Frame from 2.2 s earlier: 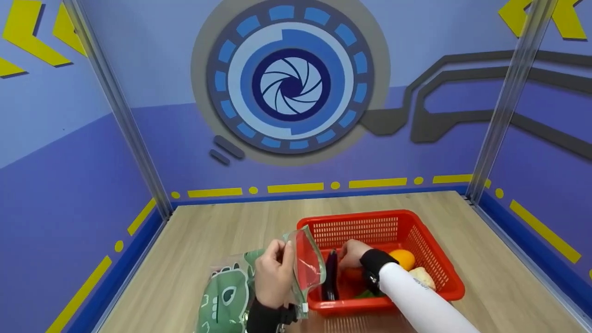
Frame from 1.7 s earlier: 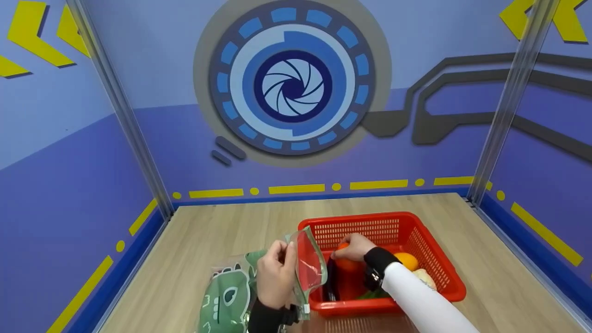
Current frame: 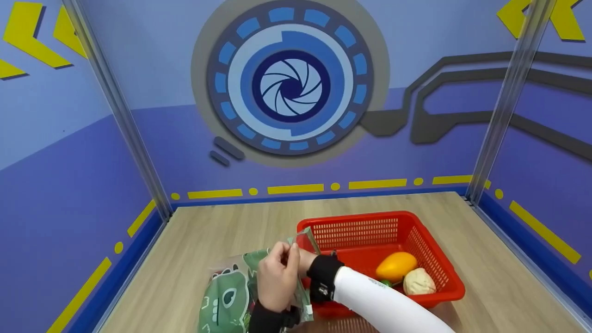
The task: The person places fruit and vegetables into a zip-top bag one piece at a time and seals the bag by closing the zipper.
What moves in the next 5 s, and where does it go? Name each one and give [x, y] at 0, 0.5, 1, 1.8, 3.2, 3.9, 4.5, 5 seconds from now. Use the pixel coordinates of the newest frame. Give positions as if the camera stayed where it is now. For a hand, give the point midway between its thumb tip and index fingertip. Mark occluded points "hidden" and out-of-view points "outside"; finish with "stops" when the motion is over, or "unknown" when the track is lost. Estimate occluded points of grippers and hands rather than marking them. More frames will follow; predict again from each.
dark purple eggplant: [334, 256] [334, 256] [334, 256] [334, 256] [331, 275] [333, 259] [333, 255] [336, 239]

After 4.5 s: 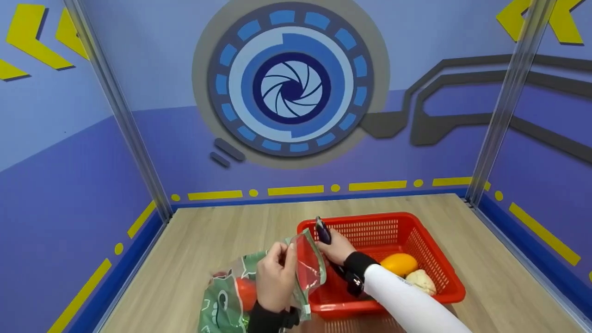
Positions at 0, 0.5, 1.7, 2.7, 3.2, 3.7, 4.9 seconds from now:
dark purple eggplant: [334, 256] [336, 240] [301, 253] hidden hidden [253, 297] [253, 297]
right hand: [324, 243] [326, 228] [294, 252] unknown

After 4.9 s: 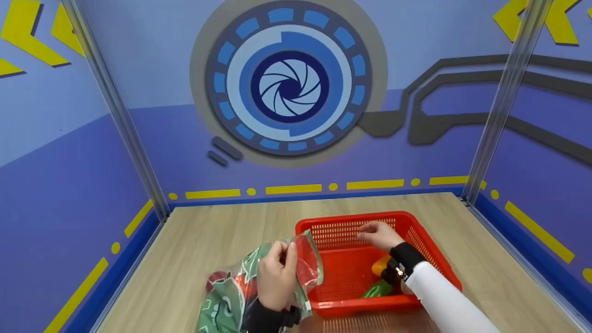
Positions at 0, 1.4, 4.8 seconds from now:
yellow-orange mango: [383, 267] [363, 272] [241, 267]
right hand: [361, 237] [359, 268] unknown

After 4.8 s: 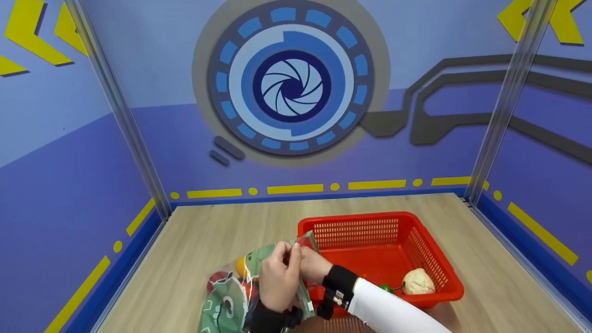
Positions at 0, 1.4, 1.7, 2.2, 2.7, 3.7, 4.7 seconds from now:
green pepper: [383, 289] [383, 289] [383, 289] [383, 289] [370, 295] [367, 271] [353, 288]

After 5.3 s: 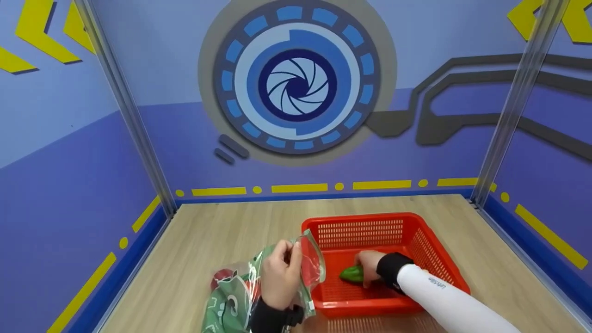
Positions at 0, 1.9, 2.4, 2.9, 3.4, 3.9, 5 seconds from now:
small cream-white cabbage: [425, 280] [425, 280] [425, 280] [425, 280] [425, 280] [425, 280] [407, 284]

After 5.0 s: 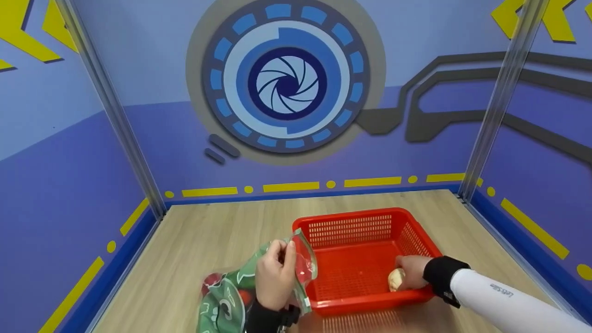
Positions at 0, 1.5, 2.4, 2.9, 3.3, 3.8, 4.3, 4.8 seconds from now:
small cream-white cabbage: [400, 279] [327, 247] hidden hidden hidden hidden hidden [272, 257]
left hand: [295, 252] [294, 251] [297, 253] [295, 252] [295, 252] [295, 252] [296, 265] [277, 296]
right hand: [400, 284] [324, 245] unknown

